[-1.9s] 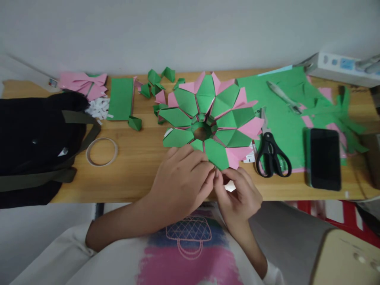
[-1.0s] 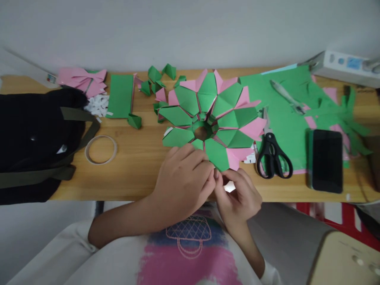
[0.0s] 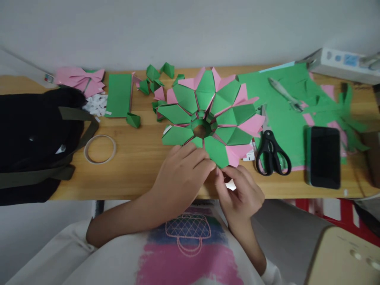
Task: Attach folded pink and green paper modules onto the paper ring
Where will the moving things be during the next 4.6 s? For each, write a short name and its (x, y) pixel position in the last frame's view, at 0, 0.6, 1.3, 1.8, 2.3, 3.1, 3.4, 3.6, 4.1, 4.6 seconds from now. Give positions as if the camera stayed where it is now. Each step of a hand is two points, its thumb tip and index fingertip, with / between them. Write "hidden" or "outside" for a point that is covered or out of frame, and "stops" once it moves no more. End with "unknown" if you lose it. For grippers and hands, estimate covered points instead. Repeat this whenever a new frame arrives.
green and pink paper flower ring: (208, 119) (208, 118) (208, 117) (213, 124) (211, 126) (208, 130) (205, 132) stops
folded pink paper module: hidden hidden hidden (188, 174) (188, 174) (188, 174) (188, 174) (188, 172) (177, 208) (173, 234)
left hand: (213, 166)/(209, 175) (213, 166)/(210, 170) (212, 166)/(210, 173) (102, 102)/(106, 108) (92, 92)/(87, 86) (89, 91)/(82, 95) (154, 171)/(153, 170) (183, 172)/(182, 163) (176, 201)/(178, 193) (176, 226)/(178, 211)
right hand: (218, 171)/(217, 172) (218, 170)/(218, 172) (221, 169)/(221, 171) (224, 171)/(225, 171) unknown

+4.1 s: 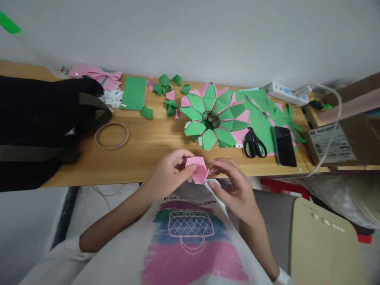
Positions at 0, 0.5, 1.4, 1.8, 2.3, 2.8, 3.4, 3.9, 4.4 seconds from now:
folded pink paper module: (198, 169) (203, 177) (210, 175) (208, 189) (206, 155) (202, 141) (202, 141) (203, 144) (199, 146)
left hand: (195, 166)/(195, 162) (202, 175)/(202, 166) (206, 179)/(208, 181) (207, 175)/(205, 175) (203, 148)/(208, 145) (200, 135)/(206, 138) (200, 138)/(204, 137) (198, 140)/(204, 143) (196, 154)/(200, 150)
right hand: (210, 182)/(210, 163) (209, 185)/(210, 177) (218, 168)/(215, 175) (201, 172)/(194, 186) (236, 148)/(236, 139) (223, 141)/(217, 139) (217, 149)/(216, 146) (216, 148)/(217, 143) (217, 146)/(215, 141)

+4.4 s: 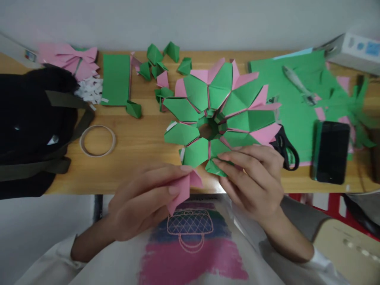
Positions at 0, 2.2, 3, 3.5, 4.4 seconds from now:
folded pink paper module: (183, 188) (197, 178) (198, 178) (197, 178) (174, 191)
left hand: (179, 196)/(186, 192) (192, 178)/(199, 179) (192, 181)/(198, 181) (195, 179)/(199, 183) (182, 194)/(189, 179)

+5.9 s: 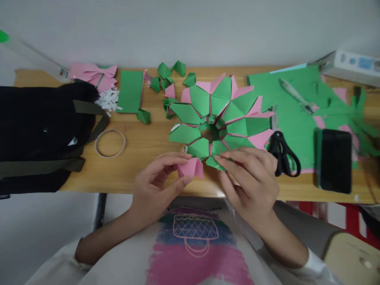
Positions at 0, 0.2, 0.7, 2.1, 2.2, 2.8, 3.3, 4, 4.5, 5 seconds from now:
folded pink paper module: (191, 168) (193, 169) (195, 167) (197, 168) (196, 168) (197, 167) (199, 169) (199, 167) stops
left hand: (191, 179)/(191, 165) (194, 180)/(194, 165) (196, 176)/(195, 164) (200, 180)/(198, 163) (201, 180)/(198, 164) (201, 176)/(196, 164) (207, 179)/(201, 165) (209, 177)/(199, 167) stops

